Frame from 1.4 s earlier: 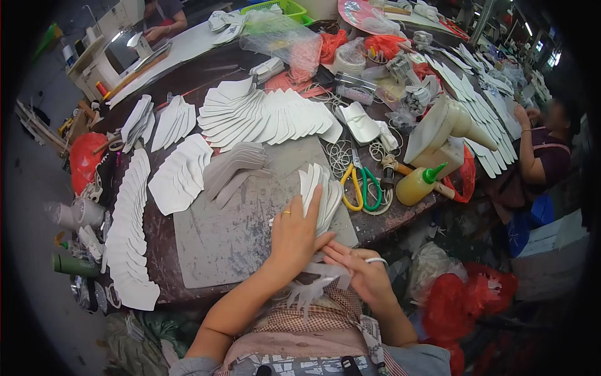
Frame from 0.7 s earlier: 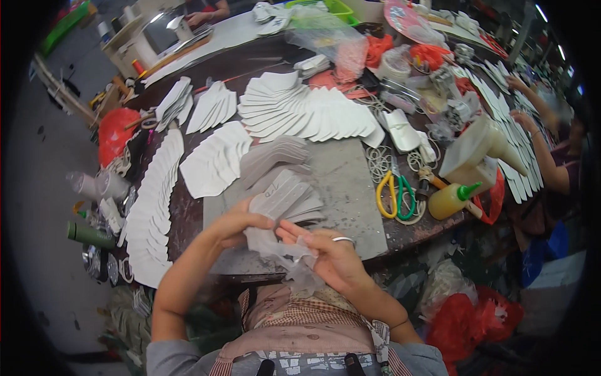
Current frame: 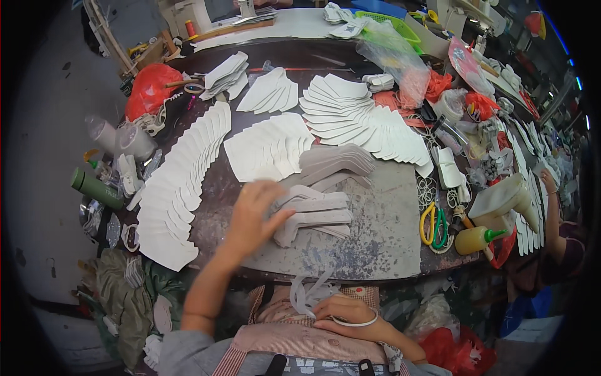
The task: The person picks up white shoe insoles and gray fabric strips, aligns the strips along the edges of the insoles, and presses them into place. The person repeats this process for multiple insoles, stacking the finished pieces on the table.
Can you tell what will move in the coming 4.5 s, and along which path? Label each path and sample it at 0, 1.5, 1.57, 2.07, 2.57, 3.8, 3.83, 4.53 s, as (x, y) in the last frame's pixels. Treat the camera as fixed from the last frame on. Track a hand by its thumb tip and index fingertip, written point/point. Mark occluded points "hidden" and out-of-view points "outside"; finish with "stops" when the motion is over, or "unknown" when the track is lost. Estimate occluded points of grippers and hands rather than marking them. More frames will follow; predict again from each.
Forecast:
translucent backing film scraps: (311, 292) (286, 298) (286, 298) (279, 308) (279, 308) hidden hidden (284, 304)
white elastic band: (354, 322) (360, 300) (360, 302) (359, 295) (352, 322) (379, 280) (377, 279) (360, 321)
left hand: (293, 222)/(288, 190) (288, 264)/(291, 230) (284, 262)/(286, 230) (292, 278)/(284, 230) (217, 228)/(207, 203) (303, 265)/(310, 255) (303, 267)/(310, 258) (272, 249)/(274, 249)
right hand: (318, 325)/(320, 317) (312, 299)/(310, 291) (311, 306)/(307, 297) (312, 284)/(302, 272) (313, 329)/(314, 320) (322, 278)/(302, 263) (321, 276)/(301, 260) (316, 330)/(309, 322)

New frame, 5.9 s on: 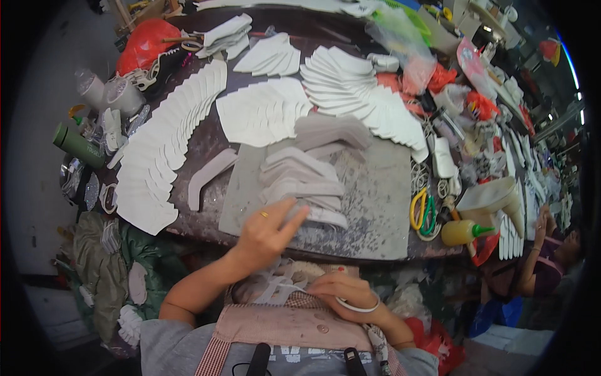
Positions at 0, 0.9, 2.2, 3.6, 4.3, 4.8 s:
translucent backing film scraps: (272, 286) hidden hidden (272, 272) (259, 272) (257, 283)
white elastic band: (358, 307) (367, 295) (357, 285) (362, 294) (347, 295) (344, 304)
left hand: (290, 223)/(305, 208) (299, 236)/(298, 222) (286, 240)/(289, 226) (281, 222)/(284, 194) (266, 229)/(266, 196) (219, 186)/(214, 169)
right hand: (321, 297)/(311, 291) (313, 294)/(302, 281) (299, 277)/(300, 271) (326, 279)/(311, 268) (296, 293)/(291, 288) (305, 301)/(306, 293)

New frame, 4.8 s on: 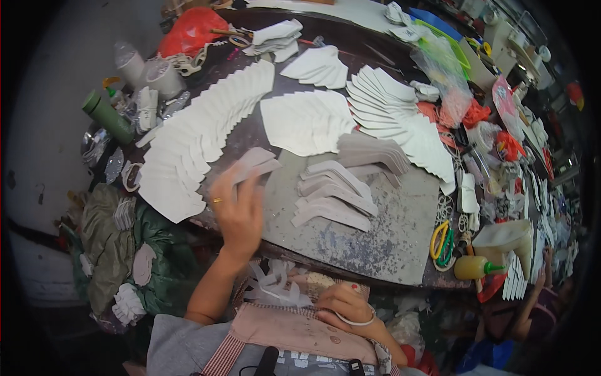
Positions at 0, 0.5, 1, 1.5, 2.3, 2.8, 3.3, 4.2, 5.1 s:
white elastic band: (356, 321) (359, 322) (360, 288) (358, 324) (353, 329) (363, 326) (373, 288) (380, 318) (370, 296)
left hand: (255, 189)/(252, 171) (313, 227)/(307, 216) (314, 246)/(322, 245) (236, 173)/(224, 164) (314, 207)/(316, 188) (301, 227)/(298, 210) (311, 256)/(317, 250) (314, 230)/(295, 202) (306, 227)/(313, 212)
right hand: (319, 313)/(321, 305) (326, 307)/(320, 298) (329, 260)/(329, 243) (319, 316)/(325, 312) (313, 314)/(318, 308) (322, 311)/(325, 302) (326, 269)/(317, 248) (321, 325)/(337, 324) (337, 269)/(343, 268)

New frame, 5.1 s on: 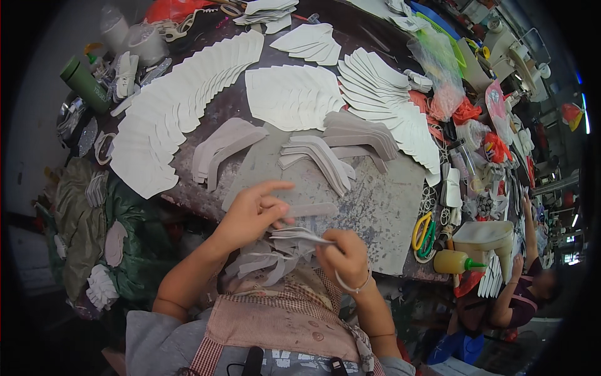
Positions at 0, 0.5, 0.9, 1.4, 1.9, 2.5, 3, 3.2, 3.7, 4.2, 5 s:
stack of gray fabric strips: (318, 159) (318, 159) (318, 159) (321, 192) (321, 195) (322, 194) (322, 194) (322, 194) (324, 194) (312, 196) (312, 199)
translucent backing film scraps: (262, 264) (262, 264) (262, 264) (262, 264) (262, 264) (294, 255) (289, 263) (288, 267) (282, 277) stops
white elastic band: (352, 285) (353, 291) (339, 308) (337, 315) (338, 313) (375, 311) (355, 289) (346, 292) (370, 299) (367, 304) (342, 308)
left hand: (287, 207)/(295, 191) (280, 212)/(285, 182) (233, 154)/(230, 132) (303, 208)/(307, 181) (303, 198)/(302, 180) (303, 220)/(312, 205) (295, 256)/(304, 216) (293, 244)/(303, 221) (289, 206)/(300, 186) (258, 186)/(265, 163) (290, 218)/(286, 201)
right hand: (318, 254)/(325, 253) (304, 267)/(325, 261) (297, 298)/(313, 291) (297, 298)/(309, 295) (297, 296)/(304, 283) (332, 283)/(330, 268) (307, 265)/(310, 258) (292, 281)/(297, 283) (319, 284)/(331, 289) (319, 285)/(332, 291) (306, 290)/(304, 281)

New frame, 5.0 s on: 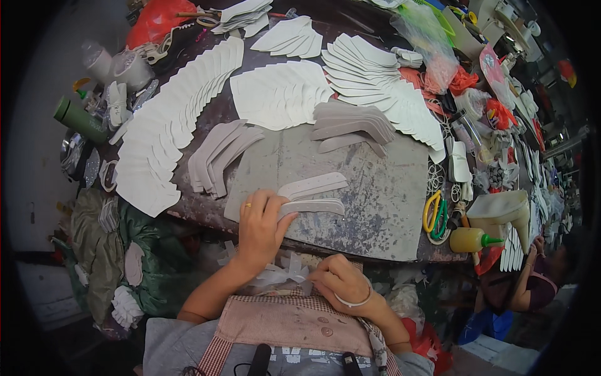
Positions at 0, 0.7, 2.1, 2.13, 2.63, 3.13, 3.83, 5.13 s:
stack of gray fabric strips: (310, 195) (220, 153) stops
translucent backing film scraps: (282, 274) (282, 274) (282, 274) (282, 274) (272, 284) (262, 278) (290, 275) hidden
white elastic band: (355, 302) (349, 272) (362, 302) (362, 302) (394, 276) (364, 281) (354, 313) (457, 194)
left hand: (292, 216)/(285, 200) (294, 237)/(305, 240) (294, 215)/(292, 199) (293, 215)/(290, 200) (311, 237)/(322, 231) (296, 233)/(309, 229) (272, 259)/(261, 211) (212, 161)/(207, 138)
right hand: (317, 287)/(312, 279) (306, 259)/(305, 236) (313, 315)/(317, 291) (313, 315)/(316, 291) (324, 270)/(311, 254) (308, 268)/(305, 254) (309, 290)/(309, 286) (472, 187)/(459, 192)

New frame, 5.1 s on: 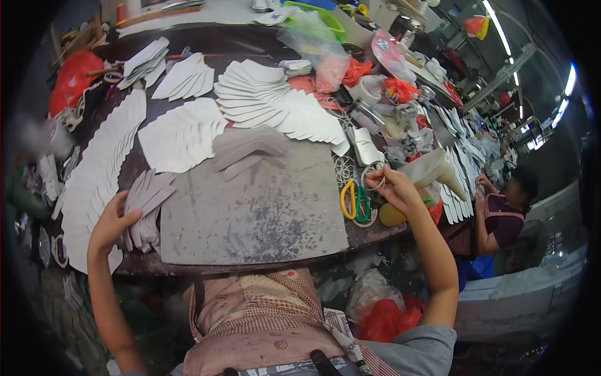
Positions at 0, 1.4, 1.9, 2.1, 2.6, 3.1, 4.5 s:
stack of gray fabric strips: (146, 205) (195, 224) (262, 222) (274, 211) (298, 200) (271, 217) (269, 218)
left hand: (140, 214)/(132, 193) (201, 244)/(192, 211) (238, 225)/(234, 207) (237, 216)/(238, 196) (222, 214)/(219, 182) (237, 211)/(234, 174) (277, 211)/(281, 191)
right hand: (386, 165)/(374, 174) (213, 239)/(206, 214) (251, 217)/(247, 204) (255, 206)/(263, 186) (278, 198)/(283, 179) (249, 234)/(251, 202) (286, 233)/(314, 179)

